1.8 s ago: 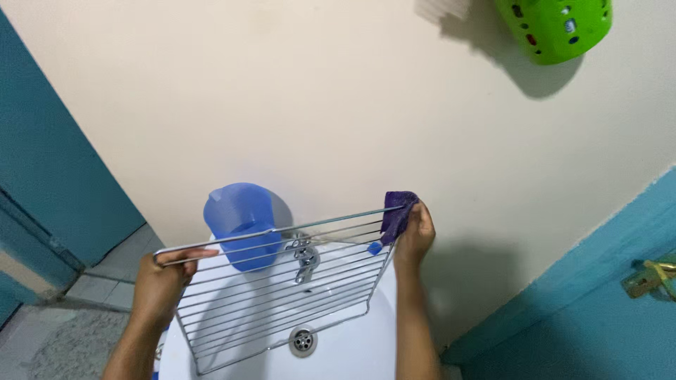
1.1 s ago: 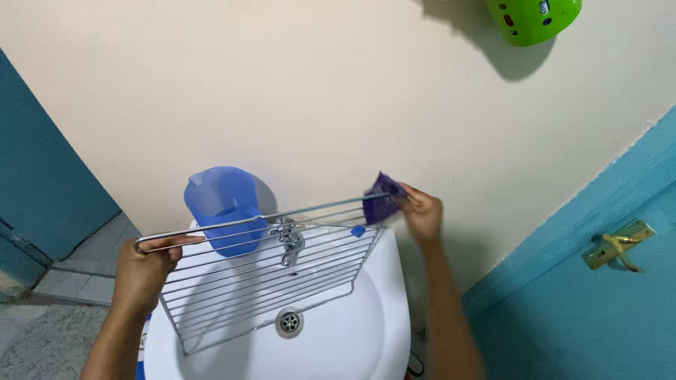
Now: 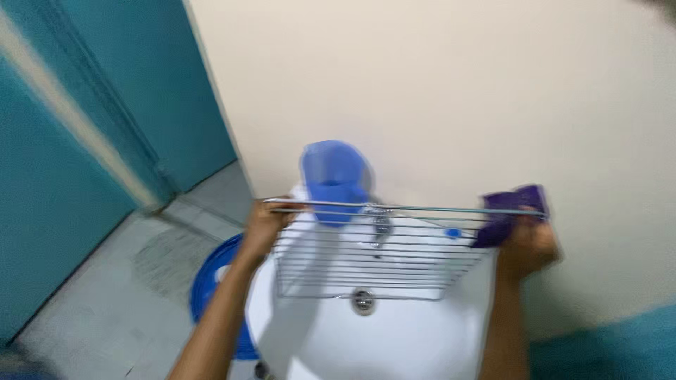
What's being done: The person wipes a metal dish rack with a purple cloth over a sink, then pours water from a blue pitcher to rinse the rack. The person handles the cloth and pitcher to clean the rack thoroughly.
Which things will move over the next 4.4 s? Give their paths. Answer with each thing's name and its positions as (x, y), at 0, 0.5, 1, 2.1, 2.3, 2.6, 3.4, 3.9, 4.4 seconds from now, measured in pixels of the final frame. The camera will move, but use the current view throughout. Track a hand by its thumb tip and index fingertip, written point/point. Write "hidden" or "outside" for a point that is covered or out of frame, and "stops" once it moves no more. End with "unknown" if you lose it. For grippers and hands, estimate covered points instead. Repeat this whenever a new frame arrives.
metal wire rack: (375, 256) (382, 257) (333, 254) (371, 284) (359, 284) (362, 287) (370, 280) (441, 302) (521, 332)
purple cloth: (509, 214) (515, 229) (503, 257) (420, 240) (370, 288) (360, 258) (400, 237) (533, 236) outside
left hand: (294, 215)/(302, 210) (304, 208)/(300, 234) (321, 210)/(317, 212) (354, 300)/(409, 211) (351, 290)/(397, 197) (348, 291)/(388, 202) (366, 290)/(403, 195) (486, 309)/(505, 202) (464, 215)/(469, 149)
right hand: (526, 212)/(513, 231) (533, 223)/(524, 251) (519, 240)/(511, 242) (422, 228)/(421, 230) (377, 259)/(385, 252) (378, 256)/(372, 244) (397, 212)/(414, 207) (523, 204)/(547, 195) (672, 296)/outside

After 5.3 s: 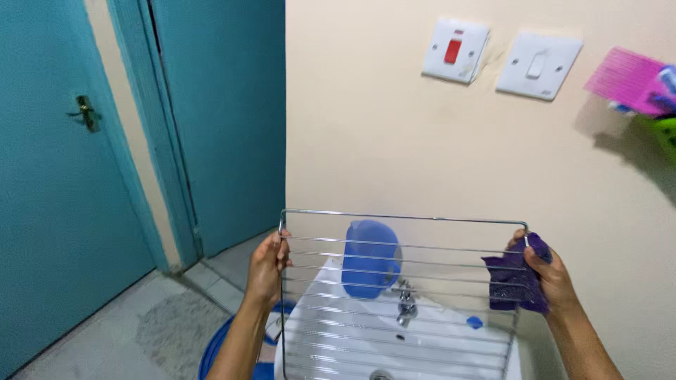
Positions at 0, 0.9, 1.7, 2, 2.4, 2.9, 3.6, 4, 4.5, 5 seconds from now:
metal wire rack: (399, 306) (368, 315) outside outside outside outside outside outside outside outside
purple cloth: (518, 277) (449, 352) outside outside outside (408, 349) (313, 372) (320, 378) outside (319, 359)
left hand: (275, 234)/(290, 237) (301, 228)/(306, 229) (249, 315)/(255, 313) (245, 342)/(252, 340) (249, 350)/(254, 354) outside outside outside outside/(294, 351) outside/(295, 350)
right hand: (525, 245)/(514, 236) (455, 330)/(446, 325) outside outside outside (405, 333)/(406, 318) outside/(289, 358) outside/(315, 370) outside (310, 355)/(305, 326)

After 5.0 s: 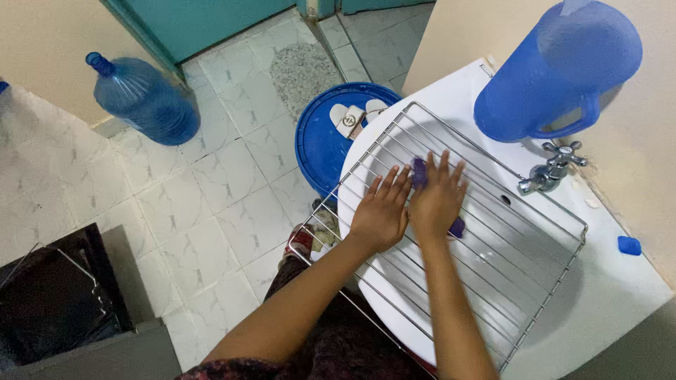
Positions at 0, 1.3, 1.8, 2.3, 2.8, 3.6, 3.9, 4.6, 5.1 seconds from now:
metal wire rack: (438, 248) (432, 239) (433, 237) (436, 235) (442, 246) (455, 273) (494, 279) (550, 211) (610, 179)
purple cloth: (433, 197) (483, 236) (502, 280) (461, 258) (448, 219) stops
left hand: (407, 208)/(409, 174) (404, 200)/(413, 171) (403, 202)/(414, 172) (403, 198)/(413, 167) (357, 199)/(353, 167) (317, 197)/(309, 207) (304, 161)/(318, 181) (548, 13)/(477, 66) (557, 55)/(517, 94)
right hand: (421, 187)/(430, 156) (500, 215)/(515, 195) (483, 242)/(487, 250) (437, 247)/(447, 255) (599, 300)/(614, 304) (583, 355)/(573, 342) outside/(645, 352) outside/(663, 269) (594, 94)/(581, 139)

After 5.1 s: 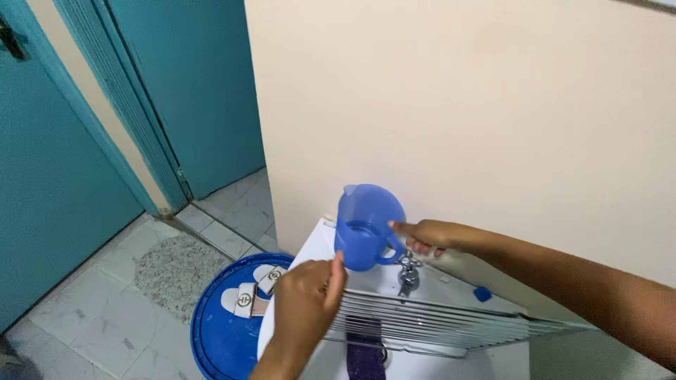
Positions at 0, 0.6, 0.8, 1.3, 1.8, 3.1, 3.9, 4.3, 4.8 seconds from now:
metal wire rack: (412, 325) (417, 319) (405, 313) (396, 308) (403, 305) (402, 302) (410, 309) (401, 312) (398, 315)
blue plastic pitcher: (369, 226) (389, 208) (460, 154) (615, 248) (672, 293) (587, 251) (565, 229) (649, 271) outside
left hand: (341, 259)/(334, 286) (371, 262)/(349, 272) (410, 265)/(376, 270) (459, 260)/(434, 260) (505, 261)/(479, 259) (457, 244)/(431, 239) (395, 211)/(364, 235) (468, 255)/(432, 258) (548, 297)/(529, 284)
right hand: (392, 226)/(407, 248) (429, 166)/(438, 187) (527, 77)/(525, 99) (621, 145)/(656, 165) (644, 191)/(670, 197) (561, 158)/(584, 161) (546, 131)/(568, 137) (626, 161)/(643, 170) outside

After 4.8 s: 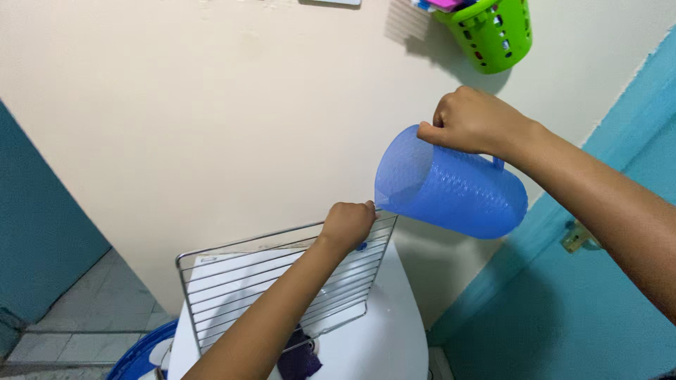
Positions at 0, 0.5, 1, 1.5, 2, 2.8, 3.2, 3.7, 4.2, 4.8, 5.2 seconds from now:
metal wire rack: (287, 296) (283, 300) (279, 297) (283, 277) (280, 285) (274, 292) (278, 286) (286, 287) (288, 289) (297, 286) (293, 285)
blue plastic pitcher: (449, 184) (499, 198) (485, 200) (423, 192) (358, 194) (338, 206) (357, 216) (360, 236) (394, 245) (445, 261) (446, 257)
left hand: (377, 216)/(364, 215) (412, 221)/(411, 221) (390, 215)/(389, 216) (308, 226)/(297, 192) (288, 220)/(295, 202) (240, 236)/(254, 223) (233, 245)/(239, 235) (282, 235)/(274, 232) (325, 230)/(320, 236) (349, 238)/(340, 237) (349, 238)/(337, 231)
right hand: (422, 129)/(448, 137) (475, 145)/(503, 157) (464, 145)/(487, 158) (393, 138)/(417, 145) (318, 136)/(349, 146) (303, 147)/(335, 159) (333, 152)/(365, 168) (319, 184)/(352, 187) (371, 180)/(406, 199) (412, 199)/(445, 214) (429, 197)/(460, 219)

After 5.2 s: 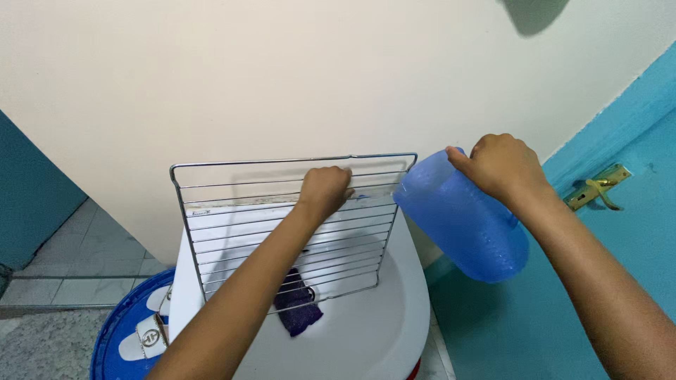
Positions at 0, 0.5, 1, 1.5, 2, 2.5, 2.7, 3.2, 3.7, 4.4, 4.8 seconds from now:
metal wire rack: (294, 237) (286, 231) (283, 241) (284, 233) (295, 228) (294, 235) (294, 236) (304, 235) (299, 224) (296, 232) (291, 235)
blue plastic pitcher: (461, 215) (458, 218) (356, 220) (365, 208) (358, 225) (323, 242) (318, 250) (321, 255) (335, 243) (328, 279) (325, 262)
left hand: (354, 192)/(342, 184) (276, 194)/(259, 184) (210, 198)/(212, 184) (217, 190)/(220, 179) (233, 180)/(227, 176) (238, 189)/(231, 183) (241, 193)/(234, 189) (260, 260)/(254, 241) (258, 245)/(255, 232) (265, 242)/(265, 222) (262, 246)/(266, 226)
right hand: (450, 151)/(479, 176) (438, 157)/(471, 180) (316, 155)/(354, 167) (360, 147)/(391, 173) (380, 182)/(407, 204) (339, 193)/(361, 211) (328, 202)/(349, 217) (327, 209)/(349, 219) (357, 202)/(373, 209) (313, 244)/(349, 259) (335, 218)/(362, 241)

